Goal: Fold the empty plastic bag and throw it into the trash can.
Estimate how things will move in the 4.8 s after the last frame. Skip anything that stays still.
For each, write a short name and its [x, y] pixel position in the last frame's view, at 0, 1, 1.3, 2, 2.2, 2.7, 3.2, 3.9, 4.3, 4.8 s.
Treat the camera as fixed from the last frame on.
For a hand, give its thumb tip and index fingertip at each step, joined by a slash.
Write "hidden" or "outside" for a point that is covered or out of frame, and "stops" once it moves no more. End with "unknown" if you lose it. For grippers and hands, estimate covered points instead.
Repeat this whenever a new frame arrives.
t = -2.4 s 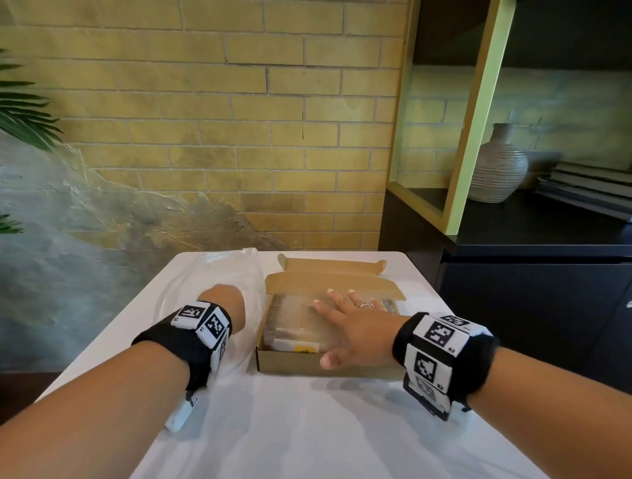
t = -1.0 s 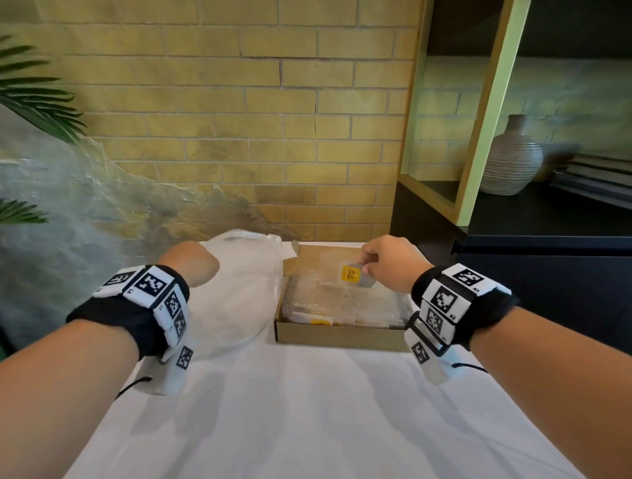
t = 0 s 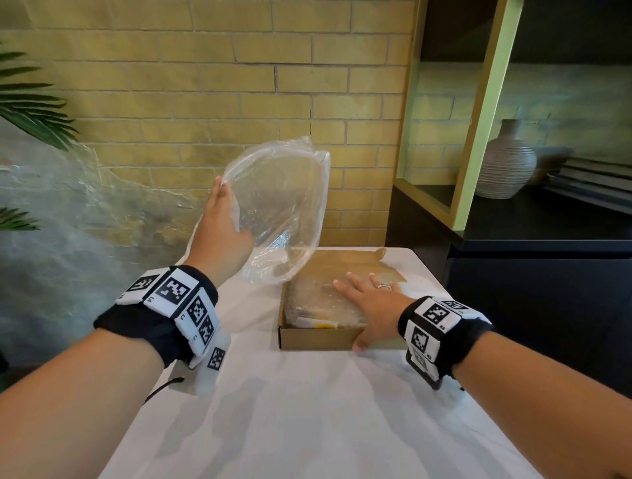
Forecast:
clear plastic bag: [272, 209] [327, 237] [332, 239] [347, 256] [355, 273] [339, 289] [348, 261] [346, 284] [335, 259] [327, 234]
left hand: [240, 229]/[222, 175] [261, 239]/[281, 194] [256, 220]/[250, 199] [328, 301]/[358, 258] [347, 303]/[364, 263] [291, 260]/[289, 265] [335, 287]/[349, 260] [220, 257]/[223, 262] [189, 230]/[198, 227] [205, 247]/[221, 211]
right hand: [354, 349]/[333, 278] [385, 205]/[424, 163] [411, 197]/[409, 198] [351, 276]/[351, 231] [358, 290]/[350, 266] [361, 276]/[349, 266] [348, 292]/[329, 268] [463, 258]/[458, 236] [476, 257]/[473, 237] [453, 256]/[452, 243]

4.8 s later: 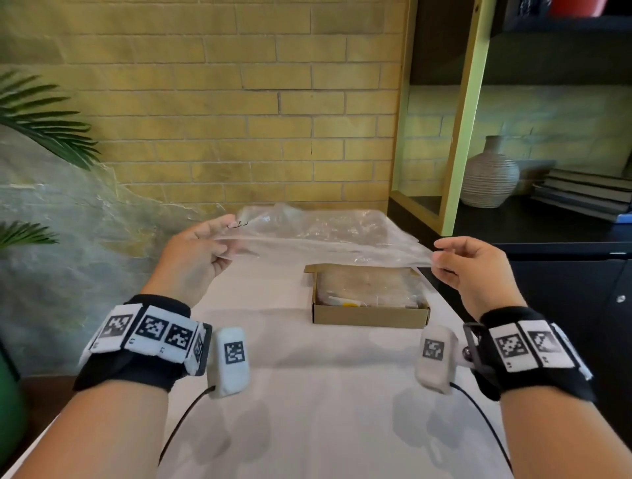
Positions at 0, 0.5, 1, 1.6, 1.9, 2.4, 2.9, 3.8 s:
clear plastic bag: [326, 237] [329, 256] [334, 274] [332, 260] [327, 266] [333, 265] [335, 264] [339, 271]
left hand: [222, 249]/[236, 219] [235, 275]/[254, 249] [257, 255]/[262, 240] [251, 262]/[253, 219] [247, 245]/[248, 235] [239, 246]/[245, 246] [228, 249]/[229, 236] [240, 250]/[247, 245]
right hand: [434, 255]/[433, 243] [437, 291]/[414, 272] [407, 251]/[403, 255] [439, 237]/[432, 237] [406, 252]/[439, 220] [409, 240]/[402, 239] [417, 242]/[404, 238] [428, 252]/[421, 251]

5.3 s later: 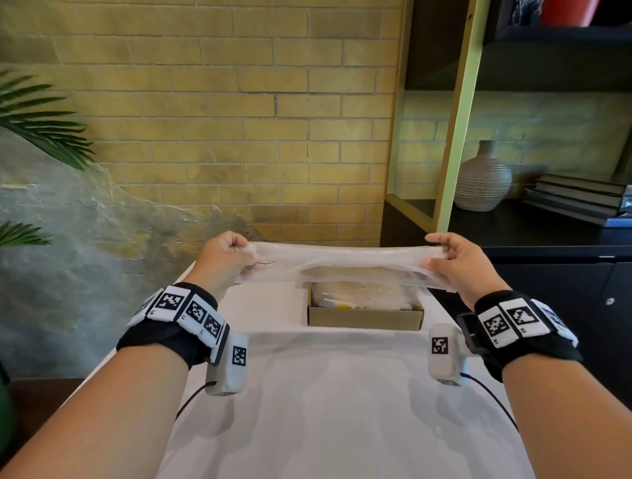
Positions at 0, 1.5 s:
clear plastic bag: [342, 265] [346, 238]
left hand: [255, 256]/[249, 246] [258, 239]/[258, 232]
right hand: [424, 263]/[422, 243] [429, 244]/[430, 242]

